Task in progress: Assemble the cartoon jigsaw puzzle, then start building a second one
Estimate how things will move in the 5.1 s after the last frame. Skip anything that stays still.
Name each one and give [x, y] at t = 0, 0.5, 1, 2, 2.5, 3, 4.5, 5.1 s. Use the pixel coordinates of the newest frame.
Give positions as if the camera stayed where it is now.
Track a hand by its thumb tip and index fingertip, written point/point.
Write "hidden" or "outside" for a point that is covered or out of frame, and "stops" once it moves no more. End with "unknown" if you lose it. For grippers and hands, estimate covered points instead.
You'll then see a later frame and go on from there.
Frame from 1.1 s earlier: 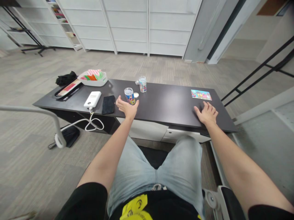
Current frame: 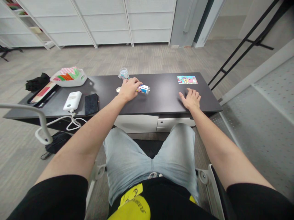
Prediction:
clear puzzle tube with blue and yellow label: [141, 89] [141, 89] [142, 88] [142, 85] [141, 83] [139, 88] [128, 91] [112, 92]
left hand: [137, 91]/[143, 85] [136, 91]/[144, 86] [135, 90]/[144, 86] [140, 83]/[145, 85] [136, 83]/[142, 81] [135, 86]/[141, 87] [133, 97]/[126, 89] [121, 98]/[107, 92]

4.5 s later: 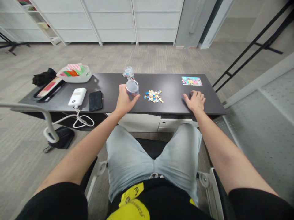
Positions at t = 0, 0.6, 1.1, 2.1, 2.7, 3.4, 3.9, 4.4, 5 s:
clear puzzle tube with blue and yellow label: [132, 90] [116, 90] stops
pile of small jigsaw pieces: [154, 96] [154, 96] [155, 97] [155, 90] [157, 89] [161, 80] [161, 81] [161, 80] [158, 80]
left hand: [136, 96]/[130, 88] [124, 96]/[111, 90] [159, 105]/[148, 89] [157, 96]/[140, 87] [161, 94]/[150, 83] [162, 83]/[161, 79] [163, 83]/[163, 83] [163, 84]/[162, 83] [164, 92]/[160, 88]
right hand: [185, 95]/[191, 93] [186, 95]/[191, 93] [184, 95]/[190, 92] [175, 98]/[175, 92] [160, 84]/[157, 80] [162, 83]/[162, 83] [164, 86]/[163, 84] [165, 86]/[164, 84] [165, 86]/[166, 85]

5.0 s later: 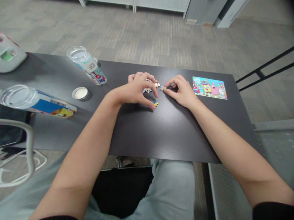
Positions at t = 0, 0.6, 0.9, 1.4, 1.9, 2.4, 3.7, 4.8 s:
yellow jigsaw edge piece: [156, 105] [157, 101] [157, 100] [154, 126] stops
left hand: [159, 105]/[154, 96] [149, 83]/[148, 77] [151, 85]/[150, 79] [149, 81]/[148, 78] [149, 82]/[148, 80] [152, 92]/[145, 85] [156, 97]/[151, 88] [160, 110]/[158, 79]
right hand: [162, 90]/[164, 88] [159, 95]/[160, 91] [155, 102]/[155, 97] [159, 95]/[159, 88] [161, 96]/[160, 94] [159, 98]/[158, 97] [159, 99]/[160, 95] [162, 85]/[161, 95]

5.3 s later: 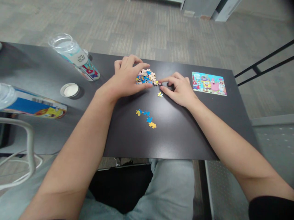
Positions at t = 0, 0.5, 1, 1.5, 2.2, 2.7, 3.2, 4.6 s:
left hand: [153, 89]/[151, 70] [160, 89]/[158, 84] [159, 88]/[155, 84] [158, 88]/[155, 85] [155, 95]/[153, 77] [154, 99]/[152, 72] [152, 89]/[149, 84] [151, 97]/[150, 84]
right hand: [161, 87]/[158, 84] [161, 88]/[162, 86] [161, 88]/[162, 87] [160, 90]/[162, 89] [162, 88]/[161, 88] [157, 92]/[154, 87] [152, 97]/[152, 95] [161, 88]/[160, 84]

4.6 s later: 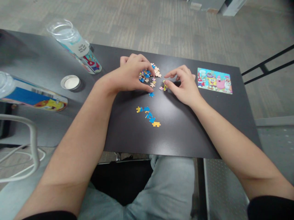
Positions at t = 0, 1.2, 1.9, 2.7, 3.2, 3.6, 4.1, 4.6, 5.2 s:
left hand: [153, 93]/[153, 79] [157, 94]/[152, 90] [155, 84]/[153, 82] [165, 88]/[158, 75] [156, 79]/[157, 78] [157, 82]/[155, 81] [157, 83]/[156, 80] [155, 85]/[153, 83] [158, 85]/[156, 78]
right hand: [164, 84]/[163, 79] [164, 83]/[162, 80] [153, 94]/[156, 84] [161, 83]/[159, 77] [163, 85]/[163, 81] [164, 85]/[165, 82] [165, 85]/[165, 83] [166, 84]/[163, 84] [164, 81]/[161, 77]

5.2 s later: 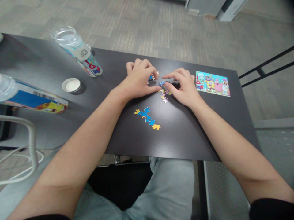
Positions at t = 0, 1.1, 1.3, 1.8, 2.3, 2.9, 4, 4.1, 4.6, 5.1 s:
pile of small jigsaw pieces: [153, 76] [153, 76] [153, 76] [153, 76] [153, 76] [153, 76] [160, 79] [160, 78] [156, 75] [155, 73]
left hand: [158, 88]/[156, 81] [160, 92]/[155, 87] [155, 81]/[152, 78] [154, 82]/[153, 79] [157, 89]/[154, 86] [157, 83]/[157, 78] [162, 87]/[162, 77] [163, 86]/[162, 77] [164, 88]/[163, 76] [161, 86]/[162, 77]
right hand: [164, 84]/[161, 80] [166, 85]/[163, 84] [160, 91]/[158, 89] [162, 85]/[164, 85] [161, 90]/[160, 85] [164, 87]/[162, 77] [160, 86]/[162, 83] [160, 86]/[162, 83] [164, 81]/[166, 85] [173, 71]/[173, 79]

